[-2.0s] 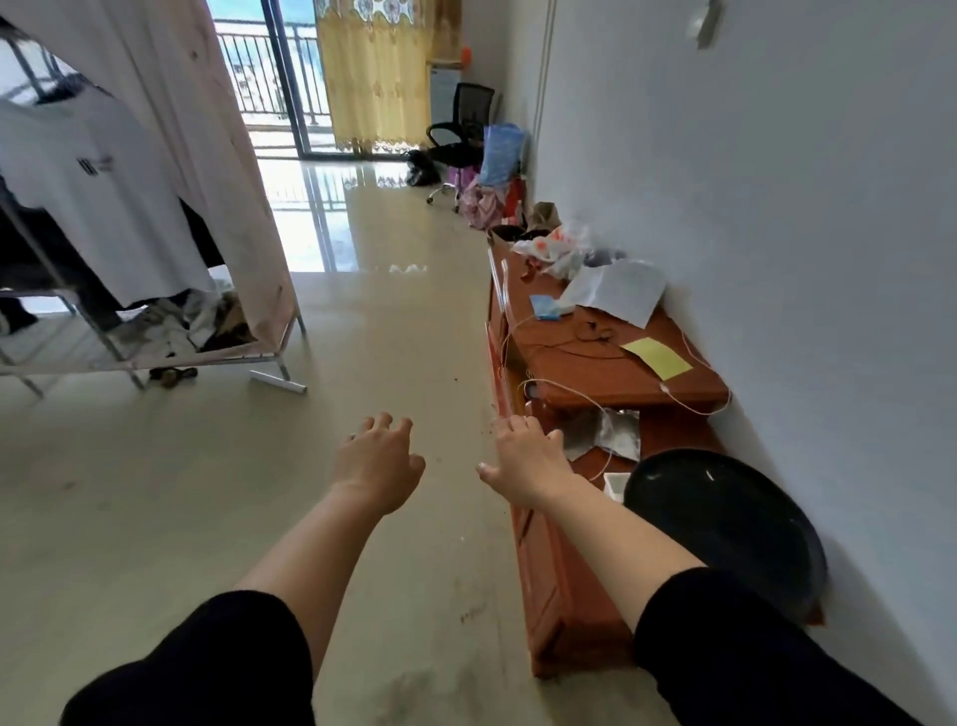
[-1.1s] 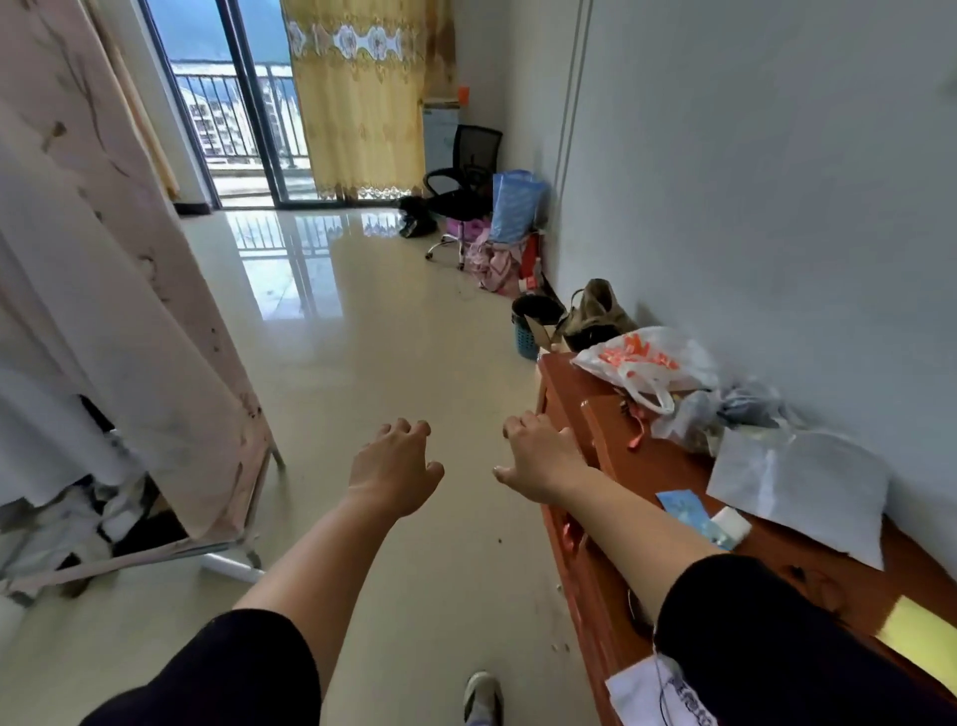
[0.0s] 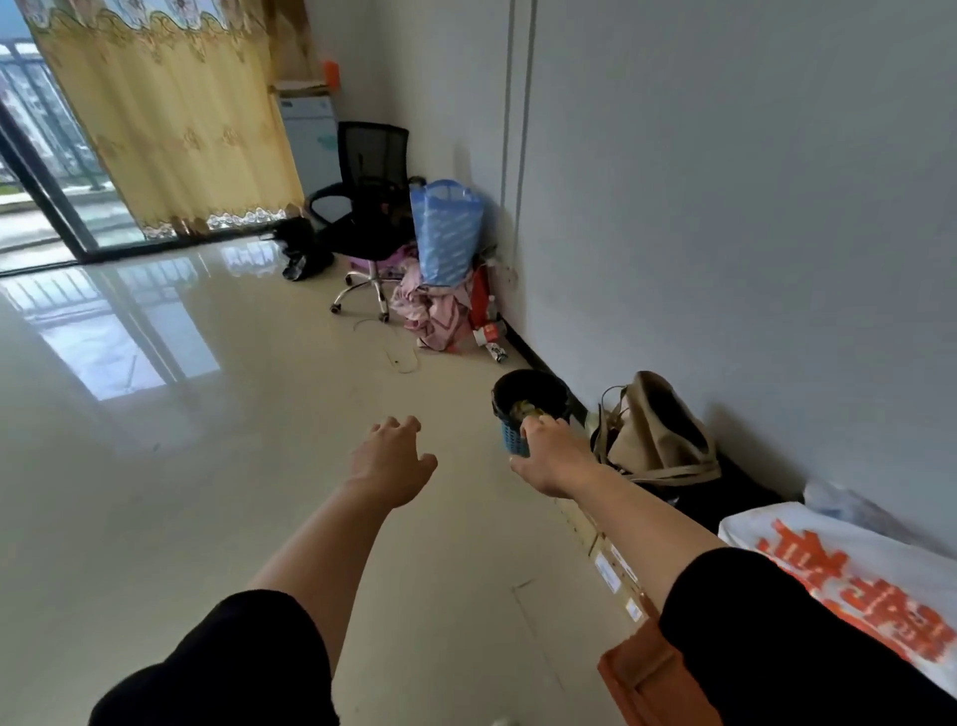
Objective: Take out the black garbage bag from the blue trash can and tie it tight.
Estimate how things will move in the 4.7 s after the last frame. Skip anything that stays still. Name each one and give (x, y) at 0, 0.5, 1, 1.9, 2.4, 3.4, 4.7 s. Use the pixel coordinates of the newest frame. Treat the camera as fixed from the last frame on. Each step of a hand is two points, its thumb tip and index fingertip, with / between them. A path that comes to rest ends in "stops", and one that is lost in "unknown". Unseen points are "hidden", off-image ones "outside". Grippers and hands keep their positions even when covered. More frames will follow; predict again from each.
left hand: (429, 451)/(416, 423) (479, 303)/(474, 292) (486, 270)/(490, 264) (515, 371)/(518, 361) (521, 370)/(520, 375) (521, 375)/(528, 374) (521, 418)/(509, 409)
right hand: (510, 456)/(524, 429) (523, 311)/(534, 305) (506, 285)/(522, 286) (551, 390)/(566, 390) (568, 397)/(577, 401) (554, 394)/(554, 398) (537, 407)/(538, 414)

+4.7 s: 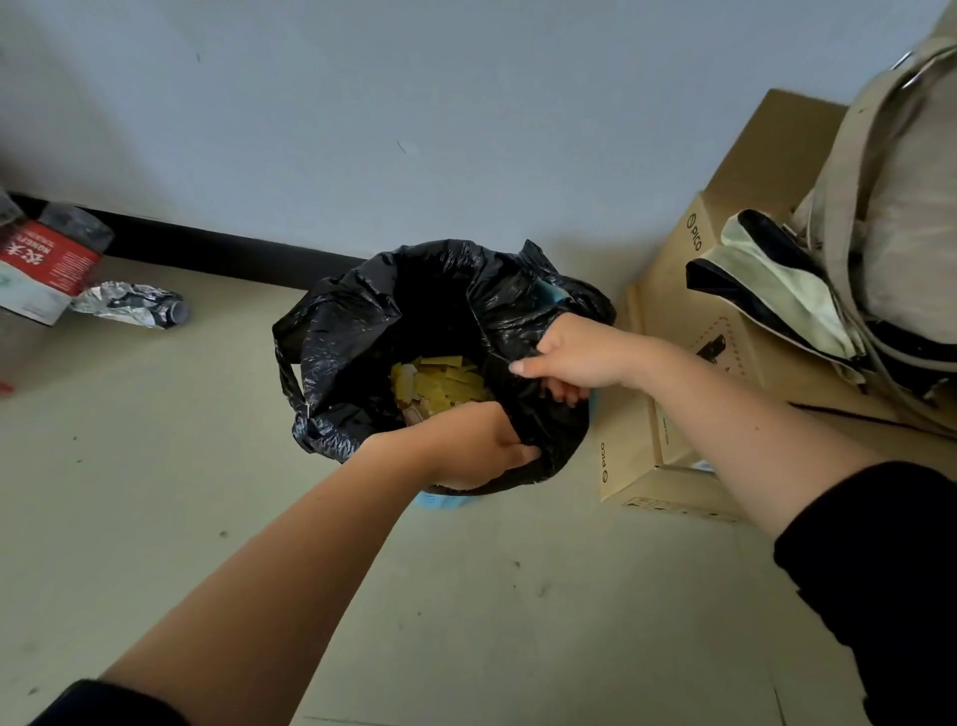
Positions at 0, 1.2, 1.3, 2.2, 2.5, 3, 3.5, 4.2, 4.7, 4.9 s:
black garbage bag: (441, 359) (426, 353) (430, 352) (428, 359) (422, 376) (433, 381) (416, 366) (317, 196) outside (55, 453)
left hand: (535, 444)/(496, 459) (393, 382)/(404, 371) (429, 378)/(427, 359) (321, 313)/(310, 270) (358, 313)/(366, 273) (383, 286)/(393, 297) (347, 346)/(344, 355) (181, 116)/(218, 87) outside outside
right hand: (515, 367)/(553, 385) (502, 337)/(471, 313) (494, 290)/(480, 271) (484, 265)/(481, 277) (410, 316)/(407, 314) (458, 375)/(448, 331) (511, 355)/(499, 363) (386, 6)/(415, 17) (55, 165)/(50, 143) (151, 343)/(146, 329)

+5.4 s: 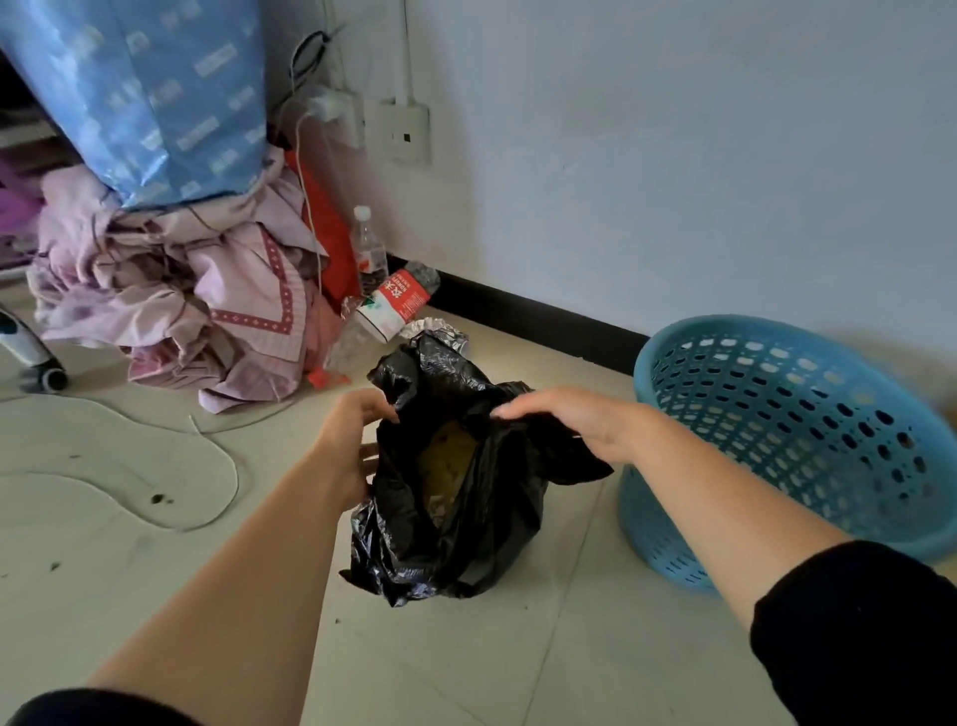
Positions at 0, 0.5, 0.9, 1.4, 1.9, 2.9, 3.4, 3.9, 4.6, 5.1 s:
black garbage bag: (453, 479) (454, 486) (482, 442) (479, 443) (491, 439) (498, 432) (508, 446) (523, 441) (518, 446) (508, 456)
left hand: (397, 424)/(403, 423) (415, 421)/(419, 415) (402, 333)/(403, 324) (373, 348)/(341, 368) (408, 209)/(388, 220) (484, 204)/(492, 230) (561, 279)/(539, 212) (533, 280)/(532, 306) (528, 304)/(549, 303) (519, 344)/(530, 325)
right hand: (495, 418)/(498, 433) (534, 360)/(543, 358) (571, 344)/(577, 316) (602, 312)/(616, 325) (651, 220)/(626, 266) (569, 233)/(575, 221) (591, 237)/(596, 235) (592, 212)/(578, 243) (574, 339)/(581, 356) (544, 368)/(559, 342)

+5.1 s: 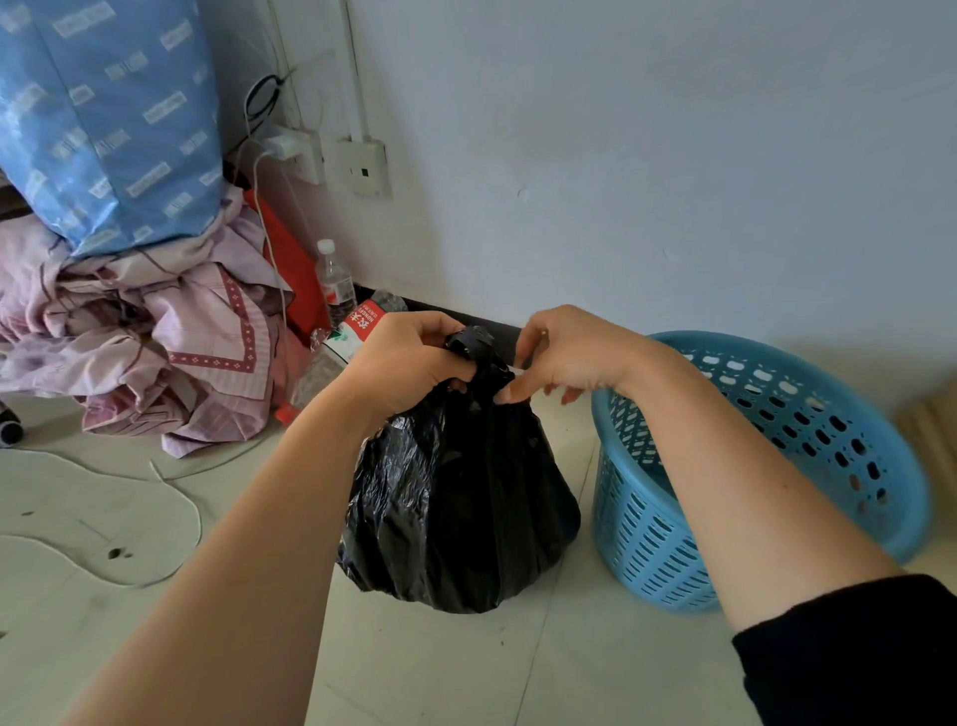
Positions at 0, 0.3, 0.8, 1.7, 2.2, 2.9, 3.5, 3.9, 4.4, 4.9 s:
black garbage bag: (461, 491) (461, 494) (468, 501) (450, 507) (454, 520) (450, 510) (448, 523) stops
left hand: (466, 377)/(475, 357) (457, 368)/(466, 350) (457, 369)/(463, 350) (309, 437)/(304, 438) (385, 424)/(385, 439) (357, 410)/(370, 424) (332, 425)/(359, 460) (414, 404)/(415, 420) (432, 421)/(424, 409) (450, 427)/(447, 413)
right hand: (492, 399)/(509, 371) (472, 391)/(491, 388) (482, 319)/(476, 354) (537, 374)/(528, 380) (479, 406)/(484, 423) (495, 401)/(490, 410) (529, 413)/(521, 423) (469, 404)/(469, 416) (441, 376)/(440, 387) (409, 358)/(445, 388)

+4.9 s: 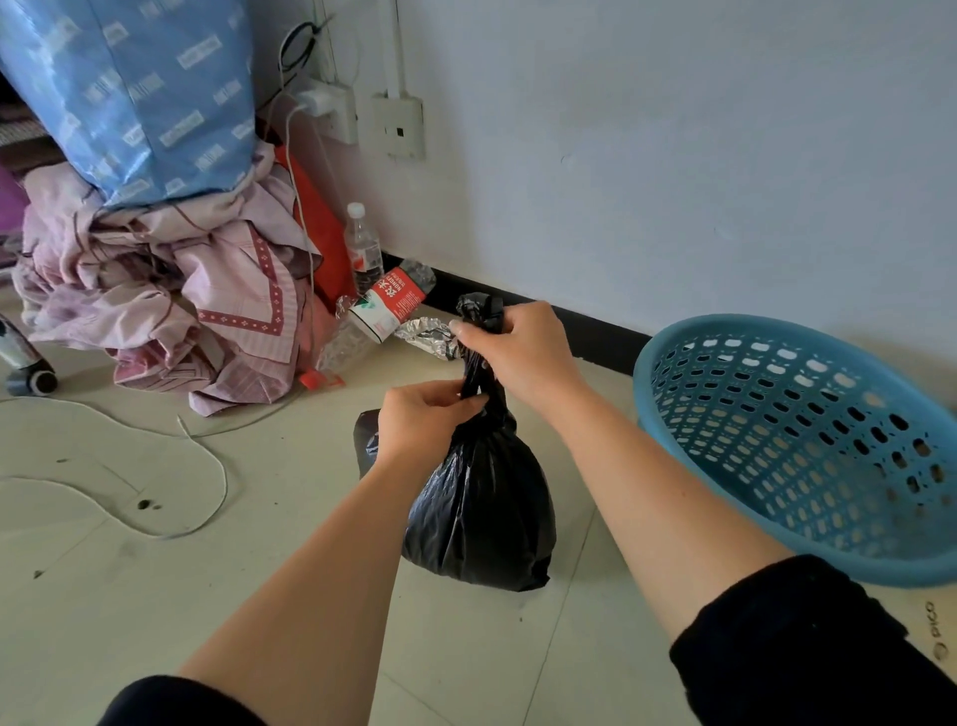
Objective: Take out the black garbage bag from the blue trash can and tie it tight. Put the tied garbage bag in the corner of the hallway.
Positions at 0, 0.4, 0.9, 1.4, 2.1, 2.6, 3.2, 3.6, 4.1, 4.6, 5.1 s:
black garbage bag: (478, 494) (495, 493) (468, 506) (832, 248) hidden hidden hidden hidden hidden hidden hidden
left hand: (484, 400)/(481, 385) (477, 430)/(472, 412) (377, 329)/(397, 306) unknown
right hand: (447, 325)/(484, 358) (442, 313)/(469, 332) (431, 126)/(487, 204) unknown

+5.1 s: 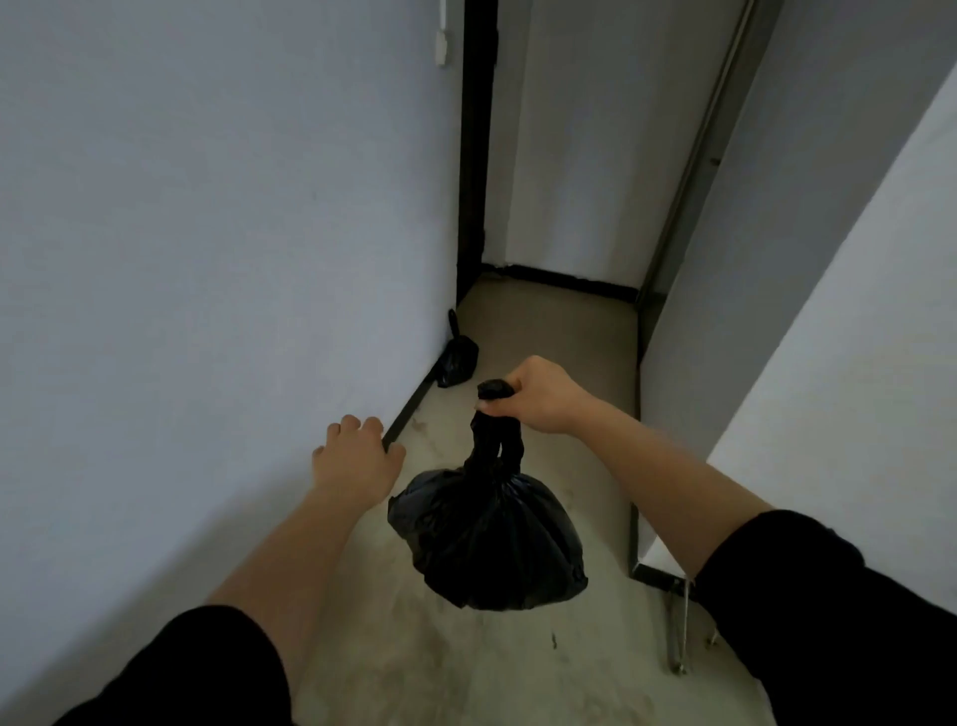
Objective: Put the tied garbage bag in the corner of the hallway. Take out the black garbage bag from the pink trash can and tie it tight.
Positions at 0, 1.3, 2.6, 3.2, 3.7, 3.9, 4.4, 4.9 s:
black garbage bag: (490, 533) (459, 351) (446, 404) (454, 408) (454, 408) (454, 408) hidden hidden
left hand: (393, 441)/(376, 429) (435, 254)/(431, 247) (423, 299)/(425, 289) (430, 298)/(426, 290) (432, 276)/(416, 273) (428, 274)/(408, 273) (396, 366)/(364, 378) outside
right hand: (480, 403)/(522, 407) (461, 266)/(472, 256) (452, 338)/(451, 341) (444, 313)/(445, 316) (445, 275)/(440, 274) (442, 273)/(430, 271) (405, 348)/(378, 349) (367, 722)/outside

